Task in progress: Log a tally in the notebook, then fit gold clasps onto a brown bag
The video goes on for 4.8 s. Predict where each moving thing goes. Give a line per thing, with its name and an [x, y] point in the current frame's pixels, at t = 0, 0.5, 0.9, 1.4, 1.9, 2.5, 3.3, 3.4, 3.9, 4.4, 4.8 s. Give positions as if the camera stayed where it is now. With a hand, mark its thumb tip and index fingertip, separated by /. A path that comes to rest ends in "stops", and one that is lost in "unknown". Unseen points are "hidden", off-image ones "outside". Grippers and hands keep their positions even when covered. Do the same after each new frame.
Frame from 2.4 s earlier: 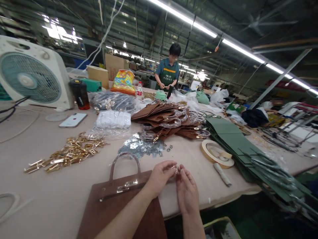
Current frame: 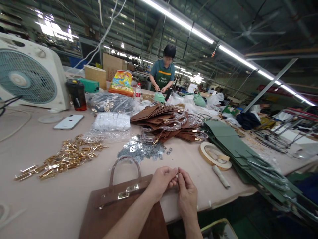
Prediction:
brown leather bag panel with handle: [123, 220] [123, 220] [123, 220] [123, 220] [123, 220] [123, 220] outside outside outside outside outside
small gold clasp: [177, 175] [179, 176] [181, 172] [176, 178] [181, 178] [178, 192] outside [102, 236] [114, 210] [121, 199] [115, 201]
left hand: [179, 168]/[175, 177] [182, 171]/[177, 176] [182, 167]/[178, 177] [180, 169]/[177, 180] [175, 164]/[179, 176] [173, 207]/[176, 191] [75, 228]/[76, 233] [57, 223]/[70, 226] [84, 213]/[98, 199] [84, 205]/[99, 199] [79, 208]/[97, 195]
right hand: [180, 175]/[178, 169] [182, 174]/[178, 170] [188, 174]/[181, 168] [180, 176]/[176, 174] [186, 175]/[181, 175] unknown

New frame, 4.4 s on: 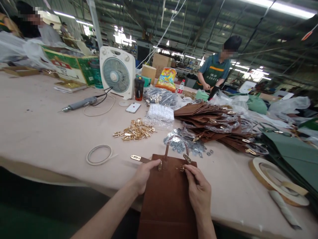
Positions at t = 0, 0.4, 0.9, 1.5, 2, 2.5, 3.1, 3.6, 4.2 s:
brown leather bag panel with handle: [168, 198] [167, 198] [166, 197] [166, 197] [167, 198] [168, 199] [168, 201] [165, 200] [170, 212]
small gold clasp: [182, 169] [180, 169] [177, 168] [177, 167] [176, 168] [175, 167] hidden hidden [176, 168]
left hand: [162, 162]/[168, 163] [162, 162]/[167, 160] [160, 161]/[164, 159] [161, 161]/[164, 158] [162, 161]/[165, 157] [163, 161]/[165, 157] [163, 162]/[165, 159] [160, 161]/[163, 159] [168, 169]/[168, 164]
right hand: [188, 172]/[185, 169] [187, 173]/[180, 167] [180, 172]/[175, 166] [180, 172]/[176, 165] [181, 172]/[175, 166] [179, 173]/[173, 167] [179, 173]/[172, 167] [180, 177]/[170, 168] [190, 176]/[190, 164]

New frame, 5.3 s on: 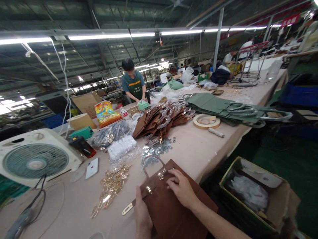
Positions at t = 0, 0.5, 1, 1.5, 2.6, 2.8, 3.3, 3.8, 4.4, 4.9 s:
brown leather bag panel with handle: [173, 208] [172, 208] [174, 203] [175, 202] [175, 206] [178, 209] [189, 201] [183, 198] [179, 196] [178, 204]
left hand: [143, 185]/[148, 177] [139, 186]/[144, 178] [134, 185]/[140, 179] [132, 186]/[139, 181] [134, 191]/[139, 185] [137, 192]/[141, 185] [176, 228]/[163, 170] [148, 194]/[150, 190] [146, 189]/[138, 183] [145, 195]/[144, 186]
right hand: [169, 181]/[167, 172] [173, 173]/[169, 167] [166, 161]/[167, 161] [162, 167]/[165, 168] [172, 169]/[177, 176] [167, 203]/[163, 183] outside/[176, 180] unknown

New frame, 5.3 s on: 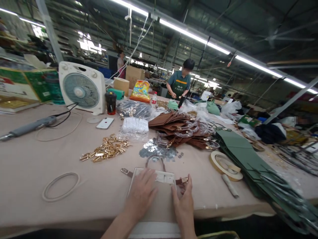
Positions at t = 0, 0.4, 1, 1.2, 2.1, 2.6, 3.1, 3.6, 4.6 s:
small silver backing plate: hidden hidden [175, 160] [177, 161] [154, 179] [155, 179] [152, 180] [153, 180] [157, 179]
left hand: [153, 187]/[158, 177] [158, 186]/[160, 174] [158, 186]/[159, 173] [157, 187]/[157, 173] [156, 189]/[153, 173] [151, 184]/[153, 173] [156, 191]/[152, 173] [155, 188]/[152, 173] [151, 183]/[156, 170]
right hand: [174, 186]/[189, 176] [185, 165]/[185, 163] [174, 160]/[175, 161] [177, 161]/[178, 163] [154, 178]/[154, 180] [154, 179]/[154, 181] [154, 182]/[150, 183] [155, 182]/[150, 181] [180, 164]/[179, 162]

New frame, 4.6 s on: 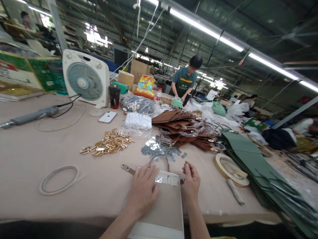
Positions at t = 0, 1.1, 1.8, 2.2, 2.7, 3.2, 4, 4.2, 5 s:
small silver backing plate: hidden hidden [185, 157] [182, 155] [182, 162] [187, 162] [184, 172] [183, 174] [175, 182]
left hand: [154, 184]/[159, 171] [154, 183]/[160, 169] [159, 185]/[162, 171] [157, 185]/[161, 172] [158, 185]/[161, 172] [179, 192]/[174, 181] [179, 186]/[174, 182] stops
right hand: [186, 166]/[184, 163] [178, 156]/[176, 157] [189, 155]/[187, 155] [183, 156]/[183, 155] [183, 162]/[183, 162] [188, 163]/[188, 162] [184, 174]/[185, 172] [183, 175]/[183, 173] [176, 182]/[174, 180]

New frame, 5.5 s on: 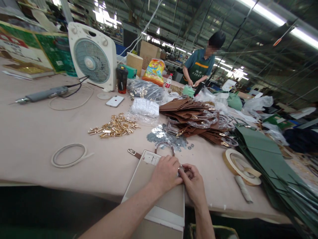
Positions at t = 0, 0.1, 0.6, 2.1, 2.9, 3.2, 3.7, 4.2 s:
small silver backing plate: hidden hidden hidden [179, 150] [144, 160] [141, 163] [139, 166] [133, 169]
left hand: [183, 177]/[180, 168] [184, 178]/[180, 168] [187, 183]/[184, 169] [140, 175]/[140, 167] [141, 175]/[138, 168] [140, 172]/[136, 169] [139, 181]/[137, 165] [138, 179]/[136, 166]
right hand: [181, 169]/[182, 167] [182, 169]/[184, 166] [192, 148]/[191, 148] [176, 155]/[180, 147] [146, 159]/[146, 154] [144, 161]/[144, 156] [142, 164]/[143, 163] [136, 167]/[136, 166]

